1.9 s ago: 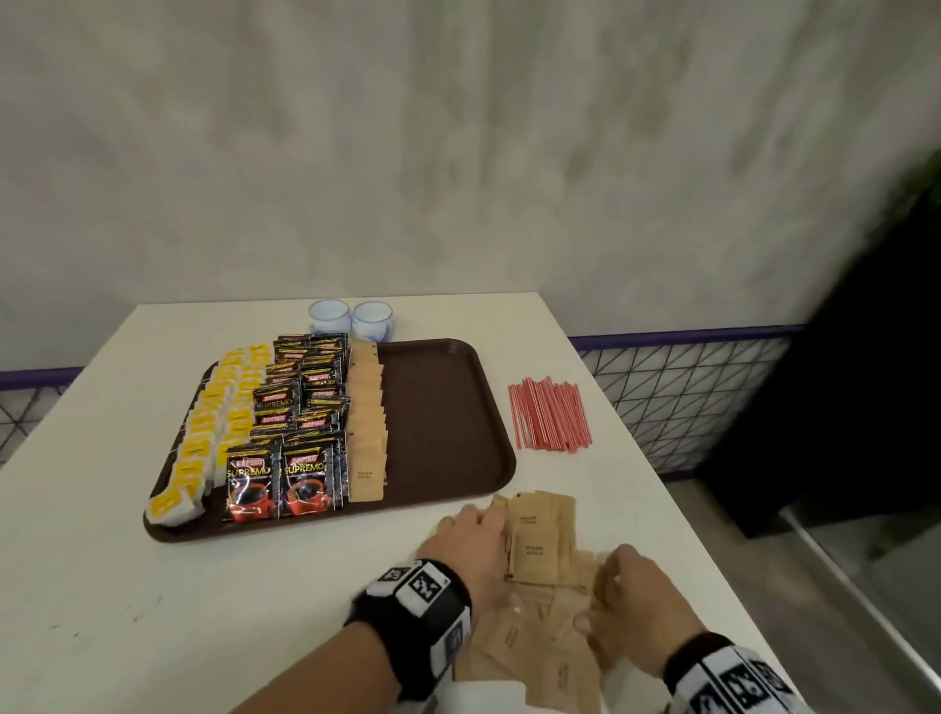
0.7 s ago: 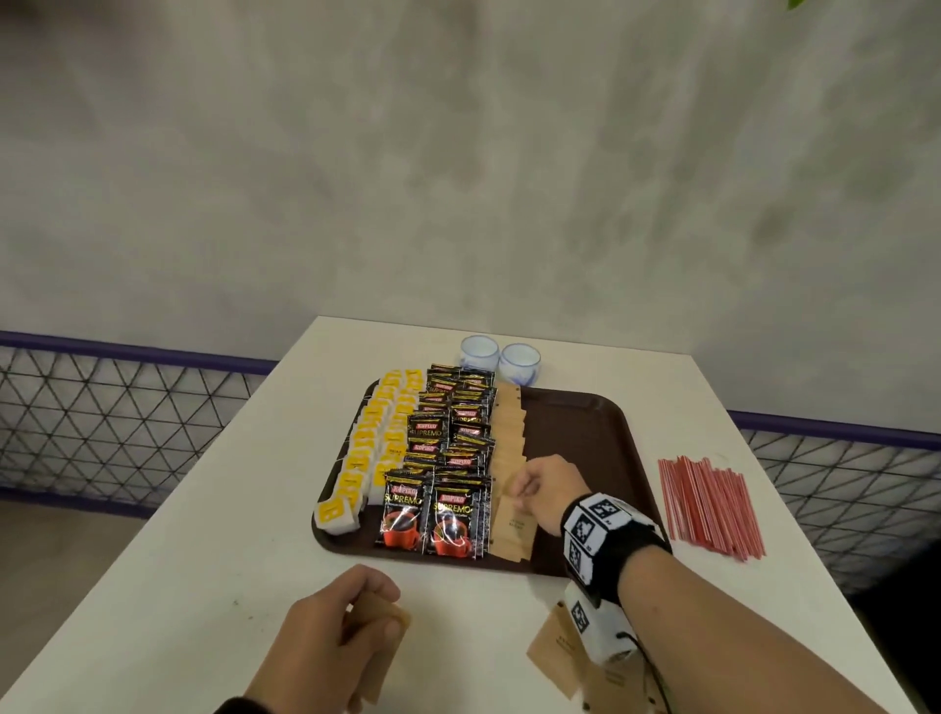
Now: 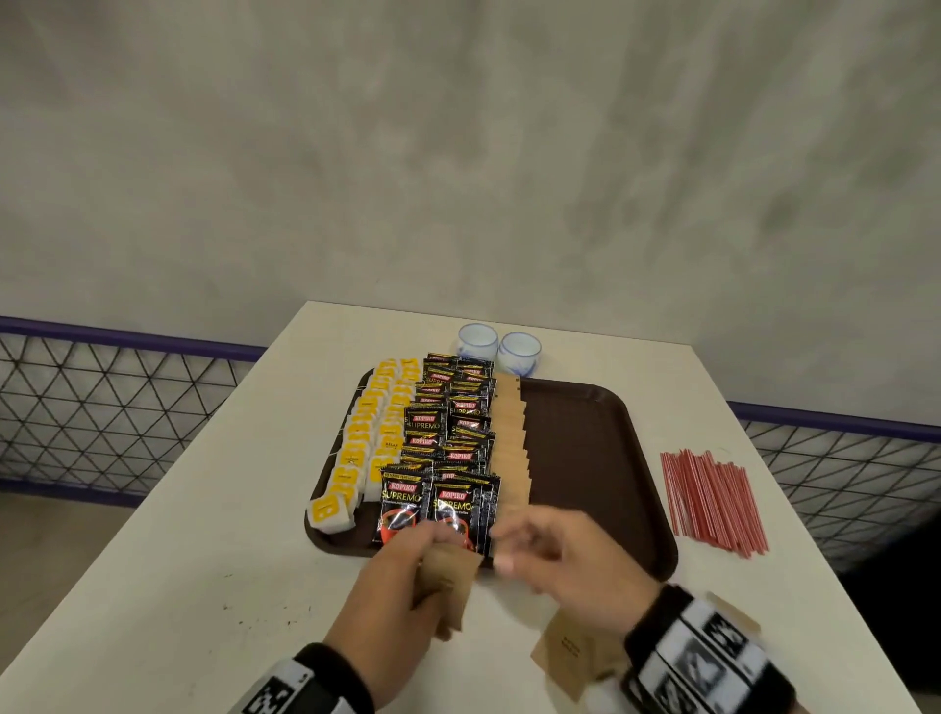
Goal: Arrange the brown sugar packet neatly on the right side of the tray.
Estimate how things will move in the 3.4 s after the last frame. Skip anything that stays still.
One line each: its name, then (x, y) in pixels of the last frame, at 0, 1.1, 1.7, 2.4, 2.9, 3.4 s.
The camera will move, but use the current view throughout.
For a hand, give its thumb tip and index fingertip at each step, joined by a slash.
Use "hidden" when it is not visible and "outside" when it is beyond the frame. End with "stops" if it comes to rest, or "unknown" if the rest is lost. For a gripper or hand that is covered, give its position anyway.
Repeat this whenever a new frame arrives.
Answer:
brown sugar packet: (451, 584) (517, 534) stops
brown sugar packet: hidden hidden hidden hidden (578, 598) (546, 521)
bunch of brown sugar packets: hidden hidden hidden (502, 629) (537, 613) (467, 592)
left hand: (437, 602)/(472, 554) (477, 602)/(475, 567) outside/(644, 628) (505, 629)/(508, 637) (570, 639)/(577, 609) (480, 621)/(476, 598)
right hand: (492, 564)/(488, 540) (551, 510)/(570, 480) (726, 700)/(770, 647) unknown

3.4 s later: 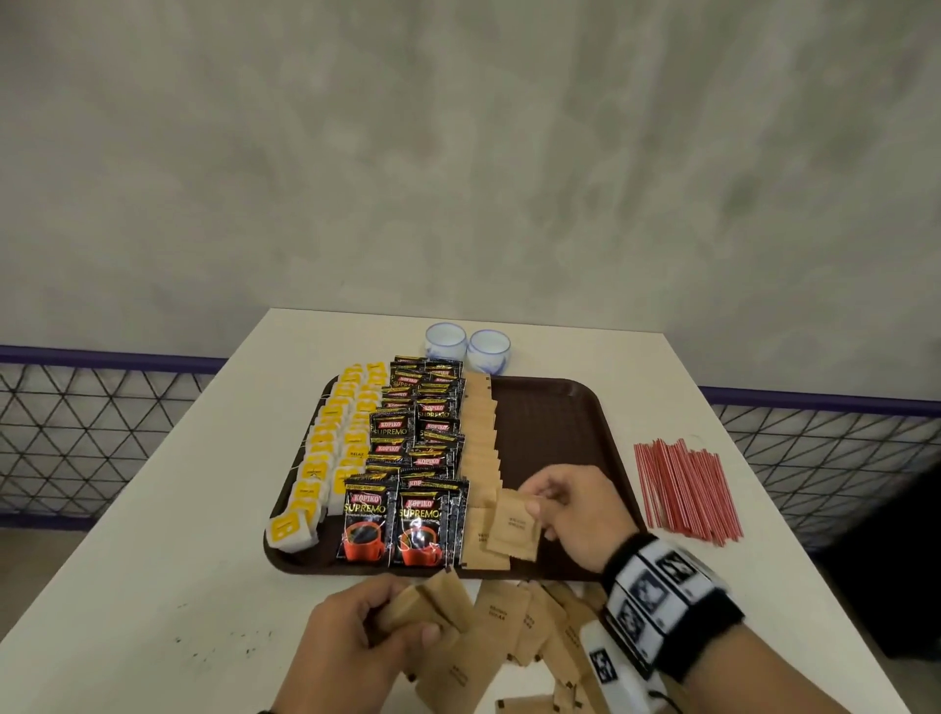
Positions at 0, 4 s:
brown sugar packet: (513, 524) (486, 532)
left hand: (441, 636)/(436, 612) (499, 638)/(504, 633)
right hand: (530, 502)/(518, 505) (536, 384)/(538, 383)

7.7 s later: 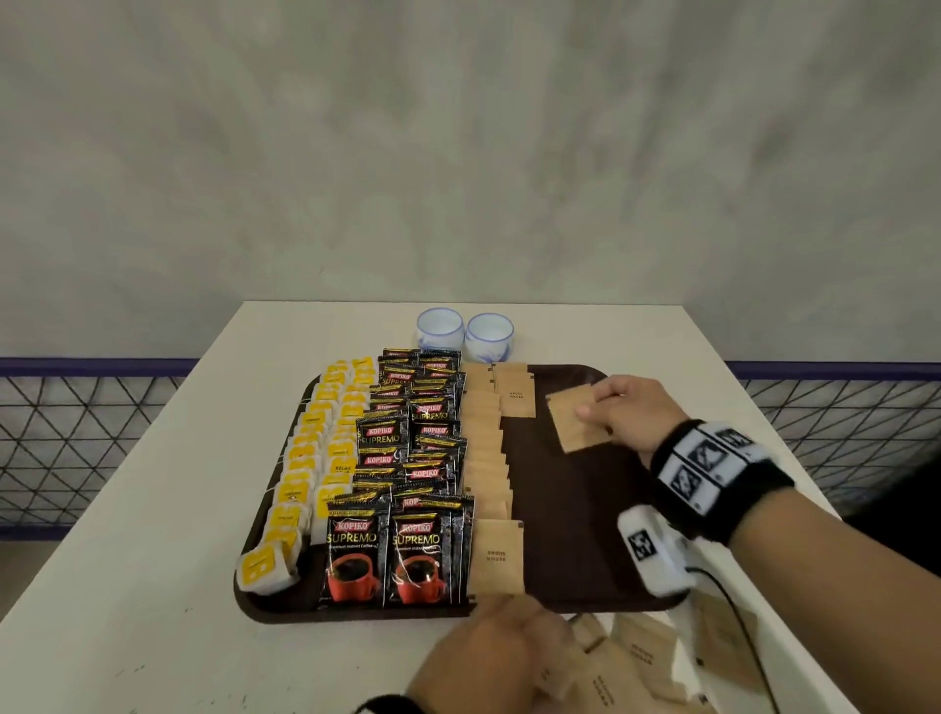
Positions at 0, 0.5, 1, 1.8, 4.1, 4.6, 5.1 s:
brown sugar packet: (576, 417) (520, 403) (517, 403) (513, 403) hidden hidden hidden
brown sugar packet: hidden hidden (528, 630) (544, 403) (531, 424) hidden hidden
brown sugar packet: hidden hidden hidden hidden (622, 492) (584, 466) (547, 441)
brown sugar packet: hidden hidden hidden hidden (477, 629) (457, 565) (438, 506)
right hand: (574, 419)/(584, 414) (527, 402)/(534, 396) (526, 385)/(535, 392) (556, 404)/(564, 401) (637, 497)/(618, 485) unknown

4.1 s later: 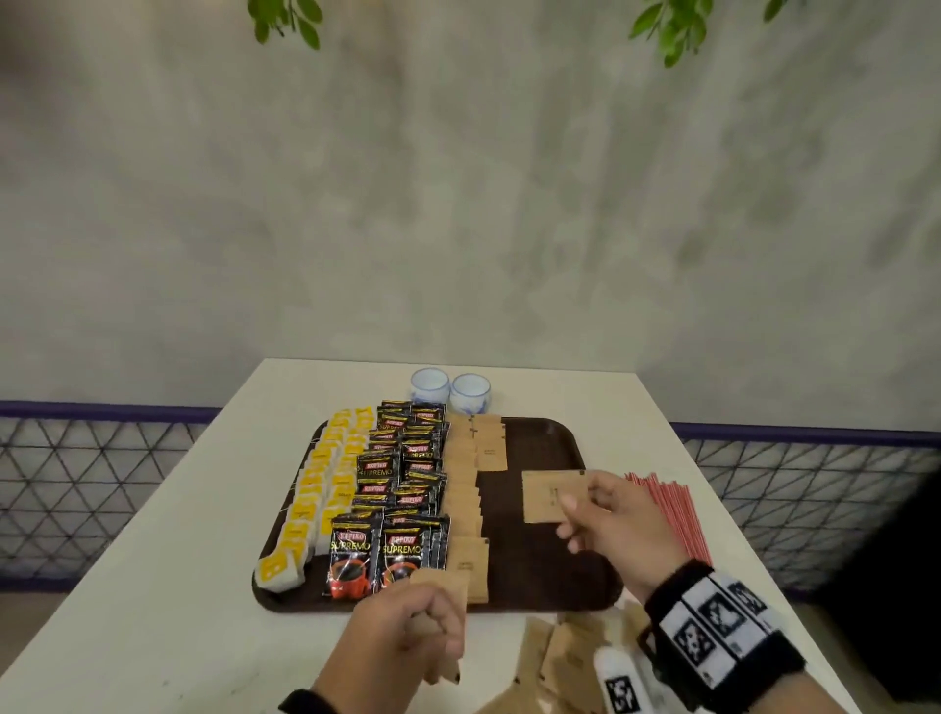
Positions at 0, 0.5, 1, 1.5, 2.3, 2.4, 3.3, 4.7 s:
brown sugar packet: (551, 496) (525, 477) (500, 460) (476, 443) hidden hidden hidden hidden
brown sugar packet: hidden hidden hidden (449, 506) (497, 468) (499, 462) (493, 468) hidden
brown sugar packet: (444, 595) (432, 549) (420, 508) (410, 469) (379, 484) (382, 487) (391, 493) (496, 475)

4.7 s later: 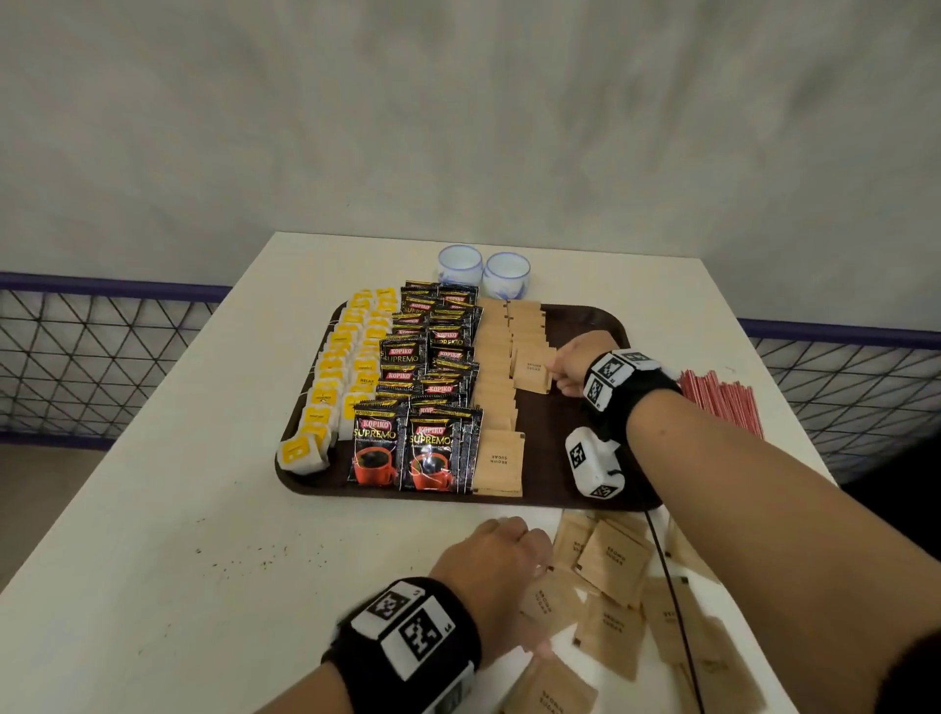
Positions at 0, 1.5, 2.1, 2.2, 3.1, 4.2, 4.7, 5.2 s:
brown sugar packet: hidden (701, 606) (599, 402) (571, 381) hidden hidden hidden hidden
brown sugar packet: hidden hidden (475, 458) (449, 443) (481, 394) (531, 386) hidden hidden
brown sugar packet: hidden hidden (483, 494) (462, 475) (472, 430) (461, 436) (514, 424) (539, 405)
left hand: (556, 640)/(548, 552) (614, 571)/(620, 564) (493, 498)/(468, 511) (469, 479)/(445, 494) (465, 438)/(446, 446) (460, 446)/(445, 449) (504, 461)/(479, 440) (550, 585)/(533, 517)
right hand: (549, 364)/(552, 367) (669, 630)/(673, 559) (612, 417)/(602, 410) (587, 396)/(583, 387) (508, 381)/(501, 376) (537, 399)/(551, 402) (528, 431)/(529, 407) (553, 400)/(546, 381)

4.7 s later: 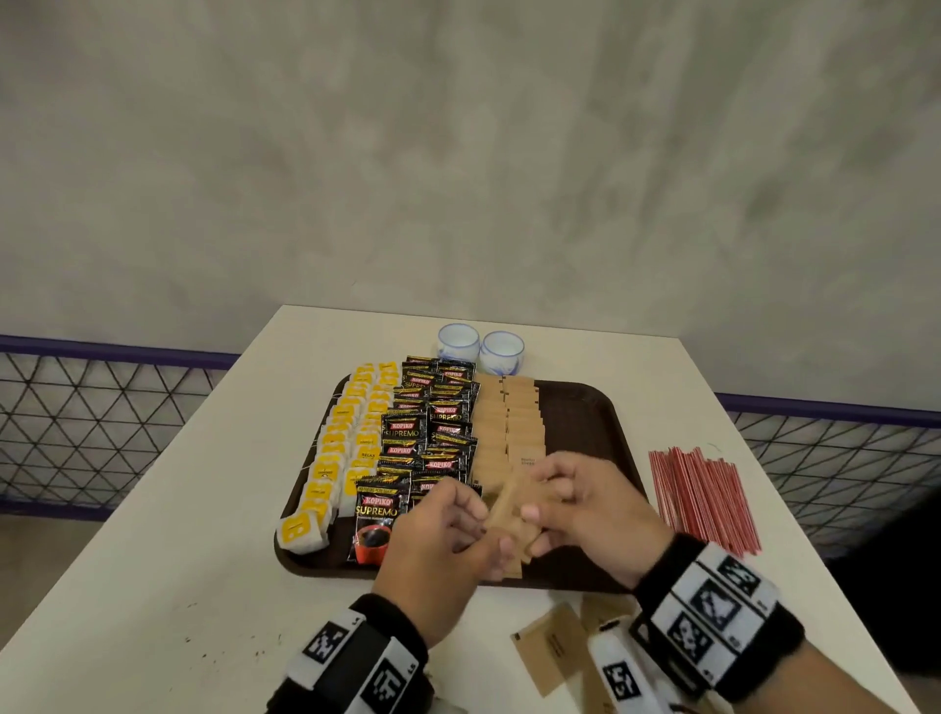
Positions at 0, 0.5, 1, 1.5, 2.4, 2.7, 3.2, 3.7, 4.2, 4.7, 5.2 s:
brown sugar packet: (515, 504) (535, 481) (532, 480) (536, 496) hidden hidden hidden hidden hidden hidden hidden
brown sugar packet: (551, 648) (563, 647) (540, 608) (588, 494) (533, 491) (536, 494) (549, 494) (540, 503) (543, 499) (538, 492) (538, 492)
brown sugar packet: hidden (675, 693) (675, 693) (675, 693) (675, 693) (675, 693) (675, 693) outside outside (648, 536) (541, 509)
left hand: (508, 544)/(483, 521) (553, 677)/(534, 600) (521, 616)/(526, 601) (577, 655)/(544, 594) (547, 695)/(549, 673) (537, 678)/(546, 696) (528, 470)/(548, 463) (512, 468)/(537, 468) (540, 526)/(538, 452) (556, 673)/(553, 604) outside
right hand: (529, 512)/(530, 488) (549, 477)/(543, 458) (543, 450)/(557, 430) (594, 492)/(586, 486) (546, 496)/(552, 486) (555, 478)/(567, 475) (625, 666)/(650, 624) outside/(759, 662) outside/(727, 711) (671, 547)/(658, 524) (555, 502)/(551, 494)

